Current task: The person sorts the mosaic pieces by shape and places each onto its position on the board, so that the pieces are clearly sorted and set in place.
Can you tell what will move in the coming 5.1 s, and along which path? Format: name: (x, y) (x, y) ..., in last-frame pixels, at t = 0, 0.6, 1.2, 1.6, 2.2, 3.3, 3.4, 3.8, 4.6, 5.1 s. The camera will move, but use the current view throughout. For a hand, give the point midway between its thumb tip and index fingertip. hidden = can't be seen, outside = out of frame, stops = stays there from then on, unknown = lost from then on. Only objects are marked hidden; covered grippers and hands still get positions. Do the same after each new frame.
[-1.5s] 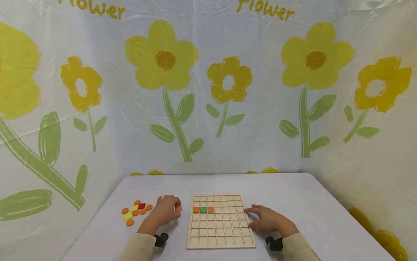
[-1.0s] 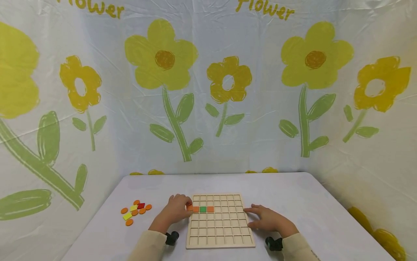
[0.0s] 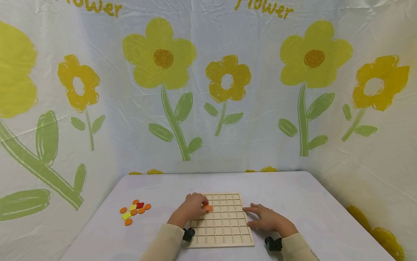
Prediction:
orange square tile: (206, 207) (213, 209) (216, 209) stops
left hand: (207, 210) (214, 210) (217, 210) (219, 210) (216, 208) (190, 208) (187, 208) (178, 209) (159, 211) (145, 213)

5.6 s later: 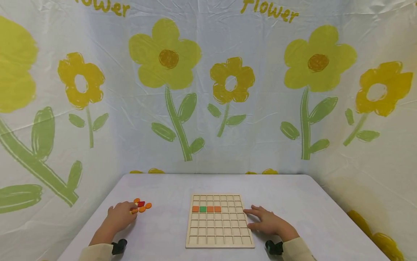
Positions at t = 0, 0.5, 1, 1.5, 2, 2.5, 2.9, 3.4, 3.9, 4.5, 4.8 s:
yellow square tile: (128, 214) (128, 214) (128, 214) (129, 214) (128, 214) (126, 213) (133, 209) (148, 204) (162, 204) (177, 206) (184, 206)
left hand: (136, 214) (130, 218) (127, 218) (127, 219) (127, 219) (127, 218) (133, 213) (147, 208) (161, 209) (178, 210) (185, 209)

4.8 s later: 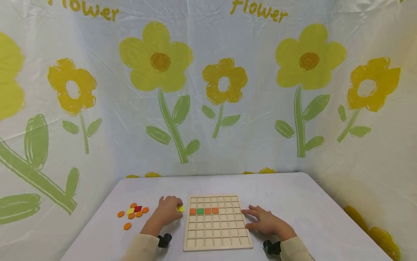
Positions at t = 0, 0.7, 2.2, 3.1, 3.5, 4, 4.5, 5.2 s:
yellow square tile: (180, 209) (196, 208) (218, 211) (223, 211) stops
left hand: (182, 212) (197, 211) (219, 212) (223, 212) (223, 214) (224, 211) (216, 209) (193, 209)

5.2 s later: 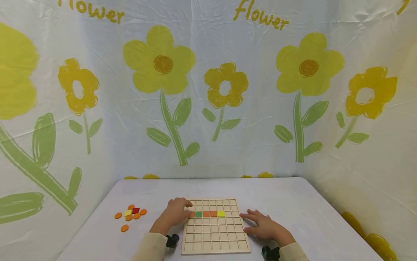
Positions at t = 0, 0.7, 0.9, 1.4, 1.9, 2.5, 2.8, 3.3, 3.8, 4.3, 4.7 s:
red square tile: (136, 211) (136, 211) (136, 211) (136, 211) (136, 211) (136, 211) (136, 211) (136, 210) (136, 209) (139, 206) (148, 205)
left hand: (192, 211) (174, 210) (169, 210) (156, 211) (147, 210) (139, 212) (136, 213) (136, 214) (136, 215) (139, 211) (148, 209)

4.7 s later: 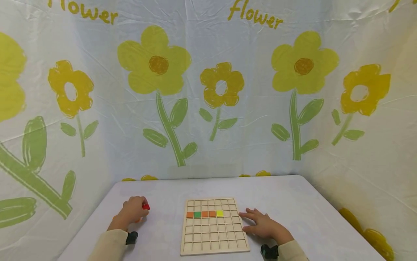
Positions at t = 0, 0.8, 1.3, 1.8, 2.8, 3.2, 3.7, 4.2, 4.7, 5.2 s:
red square tile: (146, 207) (161, 207) (172, 207) (184, 208) (198, 211) (206, 212) (216, 212) (221, 213) (224, 213) (227, 213)
left hand: (146, 211) (162, 211) (172, 211) (185, 211) (200, 214) (208, 215) (218, 214) (222, 214) (225, 215) (228, 215)

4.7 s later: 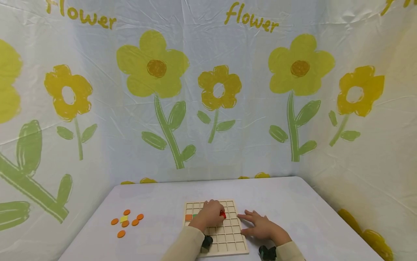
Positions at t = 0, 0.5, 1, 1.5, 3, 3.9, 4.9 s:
left hand: (224, 217) (227, 217) (228, 217) (223, 214) (174, 214) (144, 219) (126, 223)

